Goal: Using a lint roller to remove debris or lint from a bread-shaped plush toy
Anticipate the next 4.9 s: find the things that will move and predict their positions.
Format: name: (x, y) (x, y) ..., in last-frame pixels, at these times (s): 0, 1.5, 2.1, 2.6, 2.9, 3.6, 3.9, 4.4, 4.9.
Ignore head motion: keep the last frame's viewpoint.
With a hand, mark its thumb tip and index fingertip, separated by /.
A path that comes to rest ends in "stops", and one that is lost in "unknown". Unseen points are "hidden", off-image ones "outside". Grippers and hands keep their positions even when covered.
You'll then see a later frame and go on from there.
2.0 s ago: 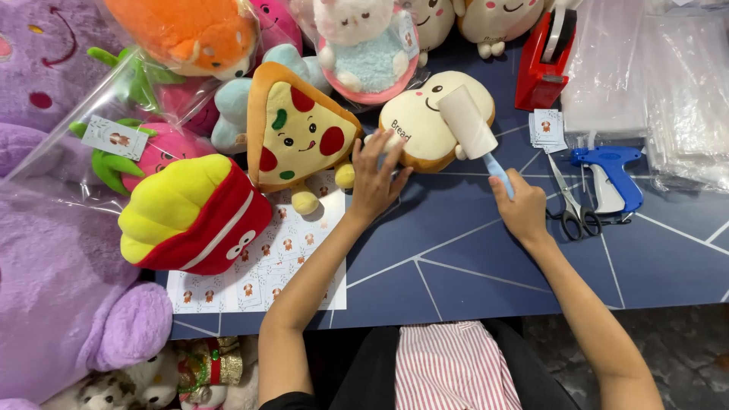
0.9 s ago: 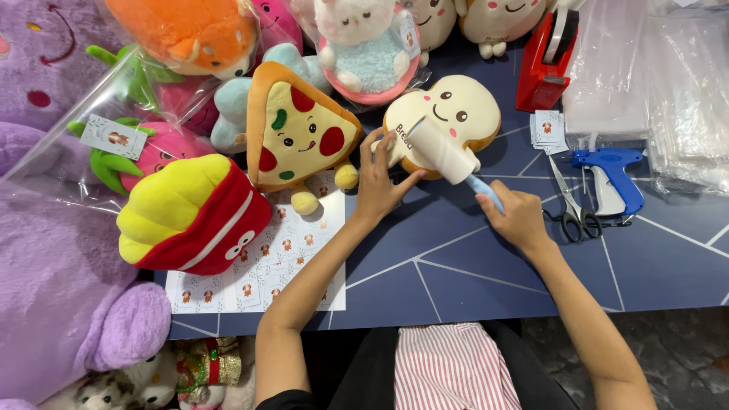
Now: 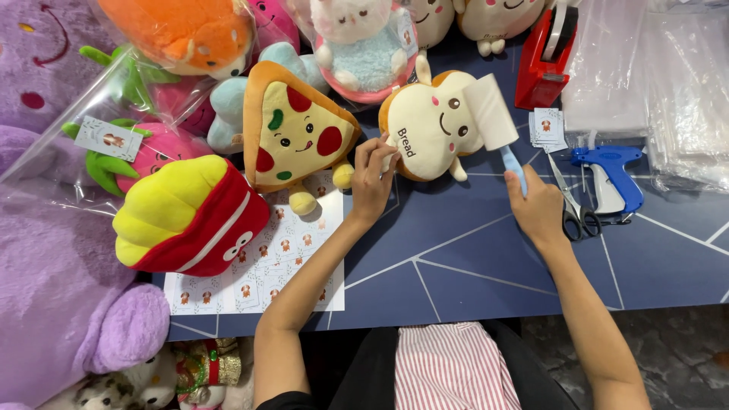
lint roller with light blue handle: (496, 124) (464, 134) (475, 130) (436, 163) (434, 164) (450, 147) (427, 169) (439, 158) (428, 166)
bread slice plush toy: (432, 124) (434, 121) (432, 120) (434, 113) (436, 111) (444, 110) stops
left hand: (396, 153)/(395, 151) (397, 154)/(391, 149) (400, 158)/(393, 147) (409, 166)/(390, 152) stops
right hand: (507, 175)/(520, 187) (473, 185)/(489, 188) (481, 181)/(495, 188) (462, 199)/(479, 202) (459, 203)/(475, 207) (467, 194)/(484, 198) (454, 205)/(471, 207) stops

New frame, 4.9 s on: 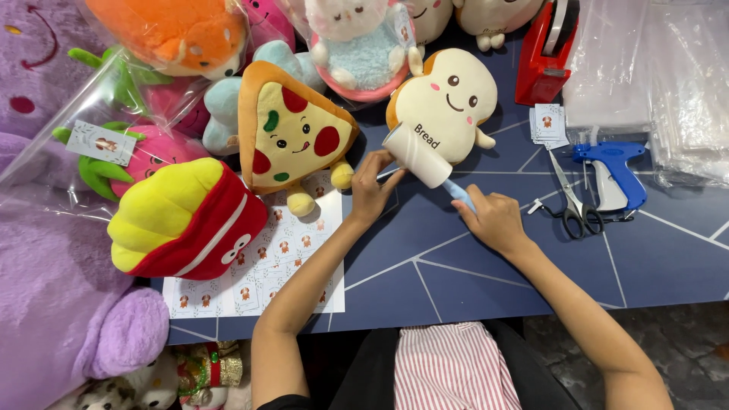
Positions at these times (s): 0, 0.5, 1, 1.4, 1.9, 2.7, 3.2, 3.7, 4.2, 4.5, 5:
lint roller with light blue handle: (427, 165) (442, 150) (431, 164) (486, 123) (476, 127) (475, 129) (487, 123) (462, 138) (434, 168) (474, 130) (492, 119)
left hand: (405, 167)/(394, 161) (409, 165)/(401, 159) (405, 167)/(396, 163) (408, 166)/(400, 160) (407, 166)/(400, 160) (410, 165)/(401, 160) (408, 165)/(400, 159) (408, 166)/(400, 159) (408, 167)/(396, 163) (411, 168)/(401, 160) (419, 169)/(439, 162)
right hand: (455, 202)/(473, 203) (463, 196)/(482, 197) (459, 201)/(478, 201) (492, 176)/(504, 186) (487, 178)/(501, 188) (486, 180)/(497, 192) (493, 174)/(501, 189) (481, 183)/(498, 191) (463, 200)/(480, 204) (488, 180)/(503, 188) (504, 168)/(507, 183)

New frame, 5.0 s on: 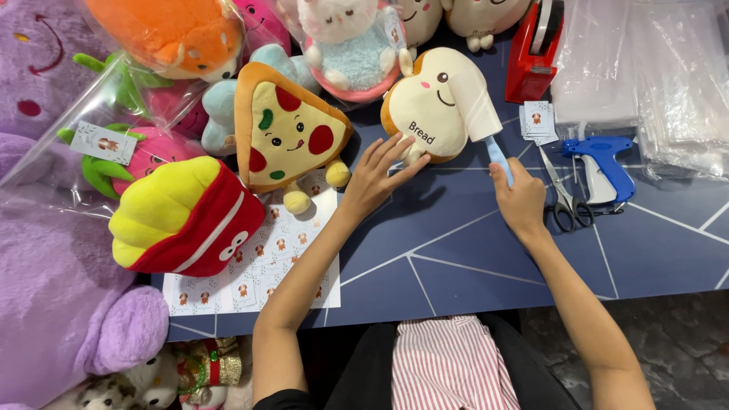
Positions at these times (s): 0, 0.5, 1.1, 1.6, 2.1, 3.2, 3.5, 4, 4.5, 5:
lint roller with light blue handle: (480, 116) (496, 109) (485, 119) (470, 126) (462, 124) (437, 140) (434, 141) (422, 149) (451, 126) (423, 152)
bread slice plush toy: (434, 105) (433, 106) (425, 97) (445, 113) (447, 118) (428, 112) stops
left hand: (409, 165)/(427, 158) (419, 148)/(425, 145) (391, 130)/(393, 124) (395, 142)/(399, 131) (409, 163)/(396, 136) (404, 146)/(393, 124) (405, 145)/(393, 122) (401, 144)/(391, 126) (405, 143)/(398, 122) (398, 144)/(394, 131)
right hand: (492, 163)/(497, 179) (505, 158)/(505, 178) (497, 171)/(503, 186) (485, 173)/(497, 187) (479, 173)/(492, 184) (458, 190)/(479, 194) (453, 192)/(473, 197) (444, 198)/(463, 199) (465, 185)/(484, 189) (446, 199)/(466, 200)

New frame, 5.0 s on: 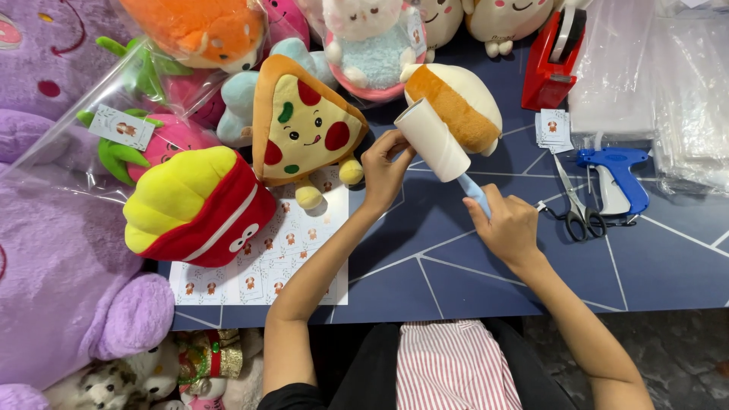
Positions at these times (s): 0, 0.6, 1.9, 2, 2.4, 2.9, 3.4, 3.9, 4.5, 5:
lint roller with light blue handle: (442, 151) (456, 130) (444, 139) (432, 151) (435, 146) (437, 143) (469, 113) (448, 139) (471, 121) (504, 112)
bread slice plush toy: (452, 108) (449, 109) (449, 110) (447, 109) (447, 109) (447, 109) (440, 113) (434, 127) (429, 125) (440, 125)
left hand: (419, 142)/(417, 129) (415, 136)/(412, 124) (412, 139)/(409, 127) (407, 141)/(406, 133) (407, 137)/(405, 129) (409, 140)/(407, 130) (405, 142)/(402, 131) (398, 158)/(379, 122) (396, 171)/(385, 153) (400, 164)/(393, 144)
right hand: (464, 200)/(483, 203) (478, 181)/(503, 186) (462, 192)/(483, 194) (456, 199)/(475, 200) (458, 195)/(477, 195) (461, 191)/(481, 193) (488, 170)/(508, 174) (471, 187)/(491, 189) (488, 170)/(504, 178) (507, 164)/(522, 172)

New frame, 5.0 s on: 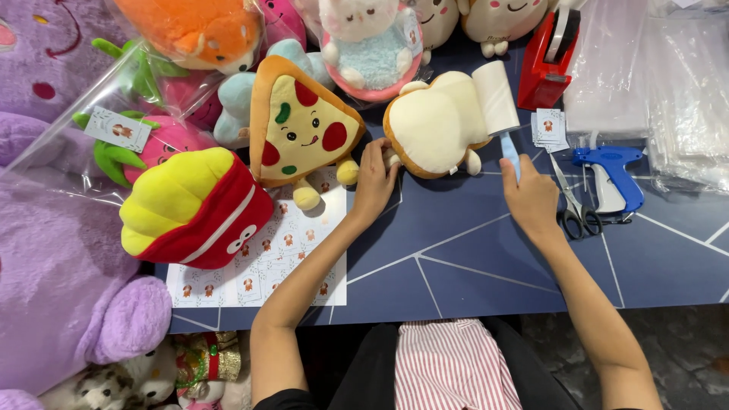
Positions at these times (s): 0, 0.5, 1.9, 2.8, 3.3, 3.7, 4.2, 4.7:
lint roller with light blue handle: (499, 112) (446, 146) (465, 131) (507, 113) (466, 132) (475, 126) (497, 114) (459, 134)
left hand: (397, 164)/(390, 143) (396, 160)/(391, 148) (412, 168)/(410, 144) stops
right hand: (502, 163)/(517, 171) (471, 186)/(487, 187) (488, 174)/(493, 158) (514, 162)/(522, 147) (487, 176)/(491, 158) (490, 176)/(494, 158) (506, 167)/(510, 156) (482, 178)/(484, 161)

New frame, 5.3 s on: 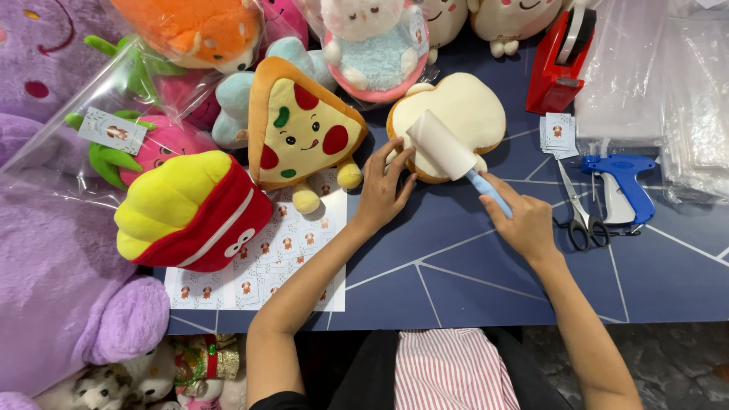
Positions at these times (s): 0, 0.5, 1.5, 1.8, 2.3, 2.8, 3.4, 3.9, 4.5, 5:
lint roller with light blue handle: (450, 154) (477, 140) (479, 153) (525, 125) (477, 152) (466, 154) (515, 124) (490, 135) (461, 155) (491, 132)
right hand: (479, 197)/(482, 179) (500, 190)/(501, 172) (517, 195)/(517, 173) (541, 177)/(550, 157) (510, 194)/(506, 173) (496, 197)/(496, 179) (521, 177)/(528, 161) (512, 186)/(514, 174) (487, 200)/(497, 193) (501, 190)/(512, 187)

